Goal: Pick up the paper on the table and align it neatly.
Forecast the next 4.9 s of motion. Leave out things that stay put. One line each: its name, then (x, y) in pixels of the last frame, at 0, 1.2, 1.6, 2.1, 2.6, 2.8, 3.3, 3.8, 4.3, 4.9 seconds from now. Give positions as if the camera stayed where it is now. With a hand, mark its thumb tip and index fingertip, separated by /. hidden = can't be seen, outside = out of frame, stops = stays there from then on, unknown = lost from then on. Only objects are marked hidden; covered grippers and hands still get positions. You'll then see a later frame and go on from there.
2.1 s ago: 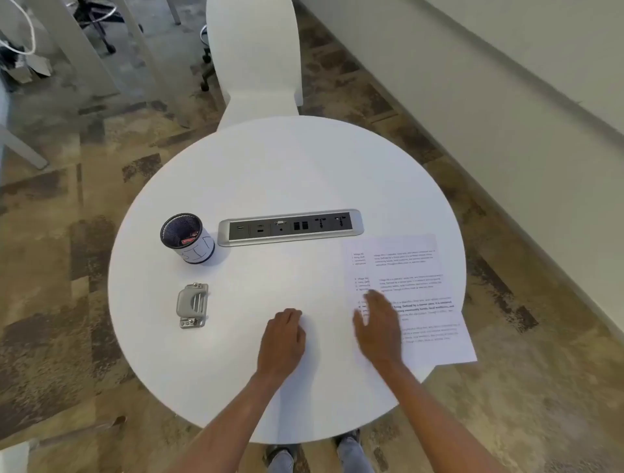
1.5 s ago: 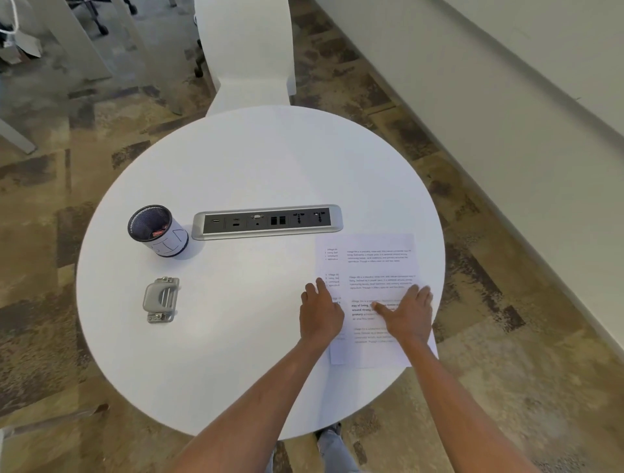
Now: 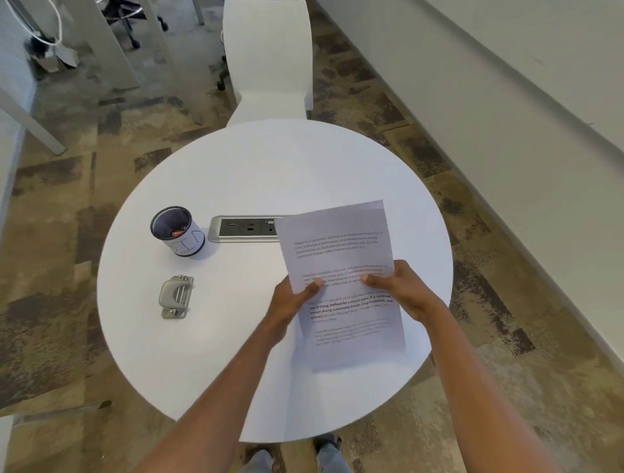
stack of printed white paper: (343, 285) (280, 257) (285, 256) (276, 245) (270, 246) (267, 254) (275, 269) (283, 273) (284, 253) (272, 241)
left hand: (322, 280)/(318, 270) (255, 268)/(257, 256) (258, 269)/(260, 257) (230, 229)/(234, 213) (207, 232)/(213, 231) (213, 254)/(216, 245) (223, 273)/(222, 257) (227, 285)/(228, 271) (215, 254)/(219, 245) (257, 235)/(262, 227)
right hand: (360, 277)/(356, 270) (309, 271)/(305, 262) (314, 275)/(313, 271) (326, 238)/(325, 240) (342, 268)/(333, 249) (321, 271)/(319, 245) (336, 267)/(330, 252) (341, 285)/(339, 270) (345, 251)/(341, 250) (325, 198)/(322, 193)

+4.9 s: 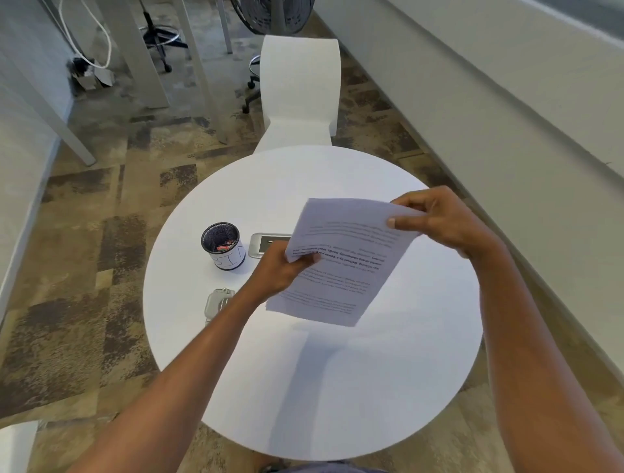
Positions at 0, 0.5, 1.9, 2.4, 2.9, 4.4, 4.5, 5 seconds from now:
left hand: (318, 255)/(322, 247) (304, 264)/(311, 254) (274, 235)/(265, 212) (278, 240)/(282, 239) (271, 270)/(277, 258) (308, 251)/(305, 234) (319, 252)/(319, 238) (306, 254)/(310, 248)
right hand: (389, 224)/(385, 219) (369, 265)/(363, 255) (392, 248)/(386, 253) (400, 252)/(395, 251) (384, 275)/(379, 255) (395, 235)/(389, 238) (391, 227)/(384, 229) (366, 286)/(356, 267)

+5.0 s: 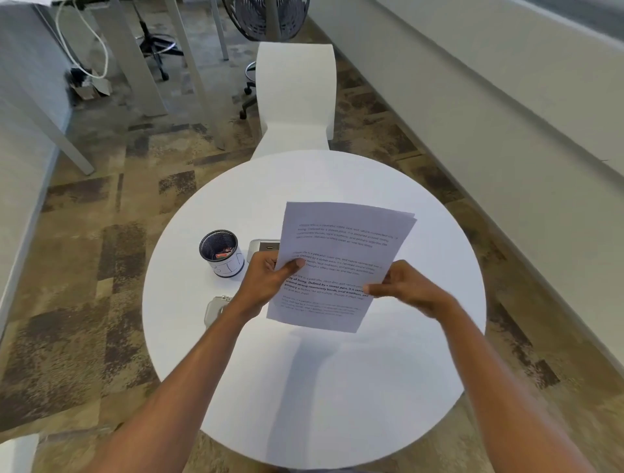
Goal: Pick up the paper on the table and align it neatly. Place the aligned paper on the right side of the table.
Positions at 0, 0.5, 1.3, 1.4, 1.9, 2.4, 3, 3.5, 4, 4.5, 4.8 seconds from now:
stack of printed white paper: (334, 267) (337, 263) (342, 270) (339, 268) (334, 275) (337, 300) (363, 312) (377, 330) (358, 328) (349, 328) (349, 326)
grey metal hole punch: (216, 311) (216, 311) (216, 311) (216, 311) (216, 311) (207, 317) (230, 310) (291, 321) stops
left hand: (303, 260)/(308, 254) (304, 272)/(306, 261) (298, 267)/(301, 257) (301, 274)/(303, 262) (294, 272)/(298, 264) (209, 295)/(214, 298) (241, 306)/(240, 311) (291, 319)/(291, 323) (289, 311)/(285, 315) stops
right hand: (364, 292)/(354, 272) (364, 280)/(358, 266) (370, 275)/(365, 269) (366, 285)/(361, 277) (363, 289)/(356, 284) (358, 314)/(352, 311) (381, 328)/(377, 321) (397, 347)/(391, 340) (378, 341)/(374, 336) (368, 341)/(366, 337) (370, 341)/(366, 337)

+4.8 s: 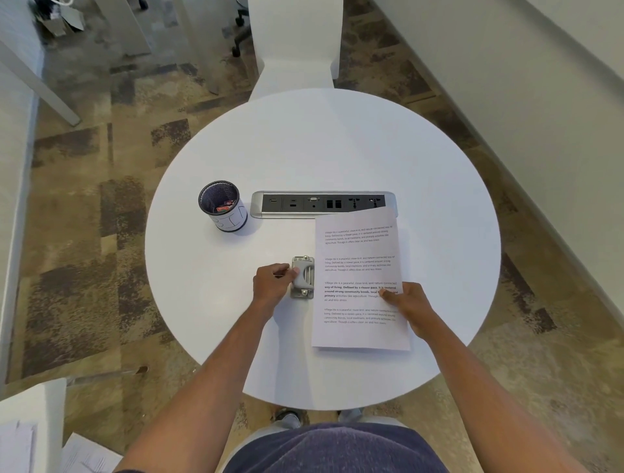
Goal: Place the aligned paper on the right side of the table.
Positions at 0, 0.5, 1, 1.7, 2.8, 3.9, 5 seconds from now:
stack of printed white paper: (359, 280) (345, 278) (344, 280) (340, 278) (348, 280) (354, 278) (380, 215)
grey metal hole punch: (302, 277) (302, 276) (301, 276) (298, 274) (279, 272) (222, 272) (223, 271)
left hand: (298, 270)/(293, 272) (298, 270)/(294, 270) (303, 269)/(287, 276) (294, 271)/(260, 274) (272, 269)/(272, 270) (212, 267)/(212, 269) (336, 230)/(337, 220)
right hand: (380, 294)/(376, 290) (365, 293)/(362, 290) (364, 293)/(362, 290) (360, 292)/(359, 287) (367, 296)/(366, 289) (373, 292)/(371, 284) (408, 237)/(407, 228)

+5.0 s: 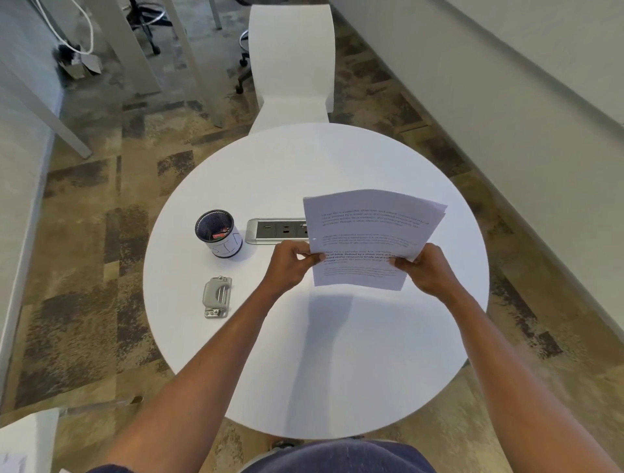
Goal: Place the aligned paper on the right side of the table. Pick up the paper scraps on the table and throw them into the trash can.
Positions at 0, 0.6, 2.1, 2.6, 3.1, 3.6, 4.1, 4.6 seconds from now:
stack of printed white paper: (366, 240) (363, 248) (415, 303) (419, 304) (412, 300) stops
left hand: (322, 255)/(324, 246) (318, 259)/(317, 245) (375, 307)/(375, 307) (378, 305)/(375, 307) (298, 312)/(298, 309) (282, 315)/(289, 314) (283, 310)/(288, 316) (274, 319)/(282, 322)
right hand: (393, 261)/(392, 252) (390, 274)/(385, 262) (454, 311)/(453, 314) (461, 313)/(460, 314) (401, 289)/(399, 288) (307, 320)/(311, 330) (301, 320)/(300, 333) (305, 329)/(298, 329)

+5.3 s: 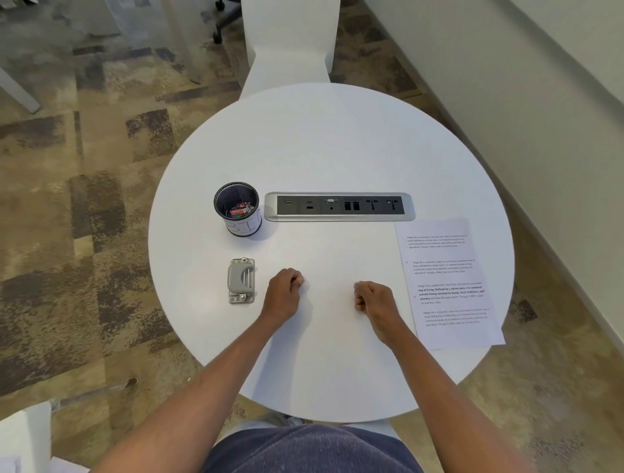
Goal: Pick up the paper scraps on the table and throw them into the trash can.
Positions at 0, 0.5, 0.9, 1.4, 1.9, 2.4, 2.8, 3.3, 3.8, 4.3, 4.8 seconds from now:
left hand: (292, 283)/(301, 285) (317, 295)/(322, 301) (314, 307)/(321, 311) (313, 307)/(322, 314) (318, 297)/(323, 301) (307, 322)/(317, 319) (324, 340)/(323, 332) (313, 301)/(319, 300) (314, 305)/(322, 307) (315, 333)/(325, 325) (316, 330)/(327, 326)
right hand: (355, 287)/(358, 296) (359, 284)/(360, 288) (365, 283)/(367, 287) (370, 287)/(372, 291) (369, 288)/(369, 293) (366, 283)/(368, 289) (283, 208)/(284, 213) (241, 196)/(241, 198) (347, 274)/(345, 272) (342, 285)/(348, 297) (350, 293)/(347, 294)

